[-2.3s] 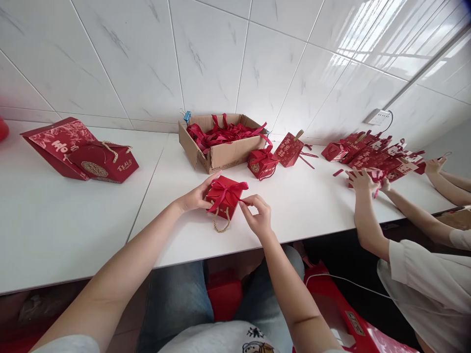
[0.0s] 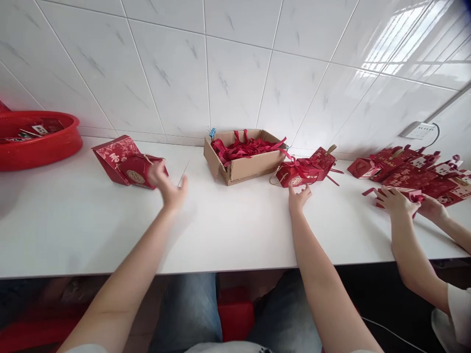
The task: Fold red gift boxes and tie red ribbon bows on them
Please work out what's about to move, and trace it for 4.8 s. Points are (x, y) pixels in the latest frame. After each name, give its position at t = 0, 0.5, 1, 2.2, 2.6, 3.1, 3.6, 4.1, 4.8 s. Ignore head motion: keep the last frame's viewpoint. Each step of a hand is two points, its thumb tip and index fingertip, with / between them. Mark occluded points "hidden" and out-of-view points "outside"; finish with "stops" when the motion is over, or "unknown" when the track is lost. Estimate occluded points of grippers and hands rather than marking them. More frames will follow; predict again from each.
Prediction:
red floral gift box with gold characters: (116, 157) (117, 154) hidden (244, 203) stops
short dark red handle strip: hidden hidden hidden (218, 145) (210, 155) (206, 187) stops
left hand: (187, 179)/(167, 164) (107, 154)/(80, 142) unknown
right hand: (290, 186)/(306, 184) (295, 192)/(304, 188) (295, 193)/(303, 188) (294, 193)/(299, 187) (294, 194)/(298, 188) (294, 194)/(297, 188) (293, 193)/(296, 187) (293, 192)/(296, 187) (234, 145)/(228, 145)

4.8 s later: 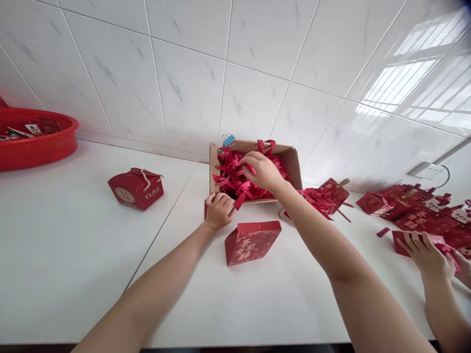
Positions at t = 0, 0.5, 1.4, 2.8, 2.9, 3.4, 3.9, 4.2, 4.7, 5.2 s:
short dark red handle strip: hidden hidden hidden hidden hidden (251, 148) hidden hidden hidden (285, 212)
long red satin ribbon: hidden hidden hidden hidden hidden (218, 163) (255, 144) (263, 141) (280, 203) (290, 235)
left hand: (232, 205)/(235, 204) (235, 203)/(233, 204) (236, 202)/(234, 203) (236, 203)/(234, 203) (236, 202)/(234, 203) (237, 203)/(234, 202) (237, 202)/(234, 202) (238, 202)/(235, 202) (238, 201)/(234, 200) (235, 193)/(233, 175)
right hand: (246, 170)/(241, 169) (242, 192)/(236, 184) (237, 184)/(241, 184) (239, 167)/(236, 162) (241, 161)/(240, 156) (258, 144)/(263, 143) (281, 124)/(285, 121) (294, 118)/(298, 116) (318, 187)/(319, 197) (300, 211)/(294, 214)

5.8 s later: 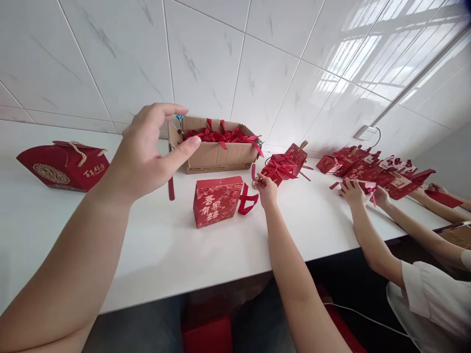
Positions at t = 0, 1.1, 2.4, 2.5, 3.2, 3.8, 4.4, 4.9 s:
short dark red handle strip: (253, 174) (235, 212) (222, 211) (223, 213) (229, 219) (226, 216) (225, 219) (223, 212)
left hand: (198, 147)/(189, 115) (228, 212)/(236, 212) (217, 209)/(220, 211) (218, 210)/(221, 213) (224, 217)/(227, 222) (221, 214)/(225, 215) (225, 213)/(228, 216) (216, 198)/(202, 173)
right hand: (264, 172)/(258, 174) (240, 213)/(236, 220) (225, 214)/(225, 213) (225, 215)/(227, 215) (230, 222)/(231, 221) (228, 221)/(231, 218) (228, 223)/(227, 223) (231, 205)/(231, 209)

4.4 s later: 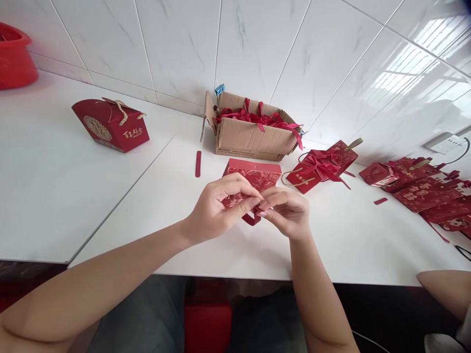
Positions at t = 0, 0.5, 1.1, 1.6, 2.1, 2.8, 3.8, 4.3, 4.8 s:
red floral gift box with gold characters: (252, 180) (250, 185) (246, 192) (247, 197) (247, 199) (257, 196) (244, 187) stops
short dark red handle strip: (259, 208) (254, 199) (255, 198) (253, 197) (256, 197) (252, 191) (252, 179) (251, 184) (254, 179)
left hand: (260, 200)/(263, 205) (248, 181)/(238, 147) (245, 179)/(248, 172) (250, 181)/(250, 179) (250, 186)/(254, 184) (254, 197)/(252, 166) (269, 166)/(264, 173) (254, 180)/(262, 184) (259, 177)/(268, 183)
right hand: (260, 213)/(261, 212) (264, 193)/(264, 197) (260, 189)/(255, 193) (258, 187)/(256, 188) (262, 188)/(265, 186) (266, 190)/(269, 193) (249, 198)/(248, 200) (256, 192)/(258, 193) (258, 192)/(259, 192)

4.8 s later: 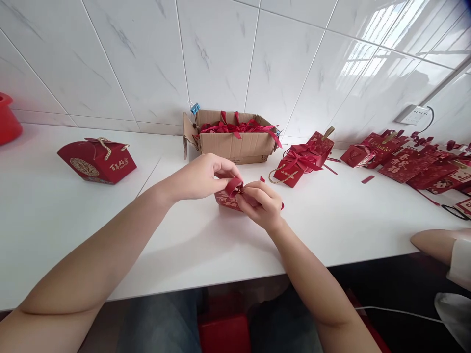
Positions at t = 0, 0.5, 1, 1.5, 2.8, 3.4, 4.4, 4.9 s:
red floral gift box with gold characters: (230, 198) (230, 199) (232, 200) (233, 202) (233, 197) (238, 202) (247, 195) (253, 188)
short dark red handle strip: (233, 186) (232, 186) (235, 185) (229, 196) (227, 204) (234, 196) (249, 171) (263, 167)
left hand: (236, 183)/(246, 187) (235, 185)/(244, 186) (232, 187)/(242, 194) (223, 192)/(242, 183) (230, 197)/(241, 191) (237, 188)/(248, 192) (248, 175)/(242, 166) (244, 186)/(238, 171)
right hand: (240, 197)/(240, 197) (241, 197)/(241, 195) (242, 194)/(245, 194) (239, 197)/(238, 189) (241, 200)/(232, 202) (247, 194)/(239, 191) (251, 180)/(253, 176) (261, 173)/(264, 171)

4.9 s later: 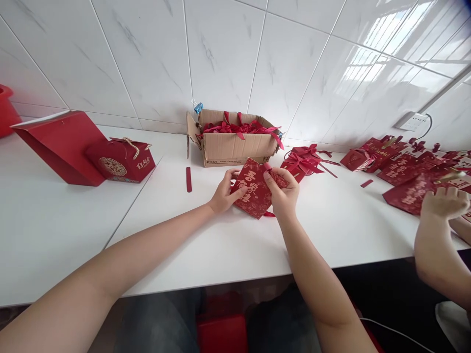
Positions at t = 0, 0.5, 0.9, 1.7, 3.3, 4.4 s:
red floral gift box with gold characters: (255, 188) (251, 184) (262, 161) (299, 160) (289, 159) (289, 159)
short dark red handle strip: (266, 168) (257, 157) (275, 132) (306, 137) (295, 133) (295, 133)
left hand: (247, 186)/(241, 171) (245, 182)/(239, 172) (229, 170)/(223, 159) (217, 152)/(212, 129) (226, 180)/(229, 183) (226, 179)/(228, 181)
right hand: (265, 174)/(268, 172) (252, 181)/(263, 168) (261, 177)/(273, 166) (292, 175)/(312, 172) (207, 139)/(206, 134) (208, 141)/(204, 136)

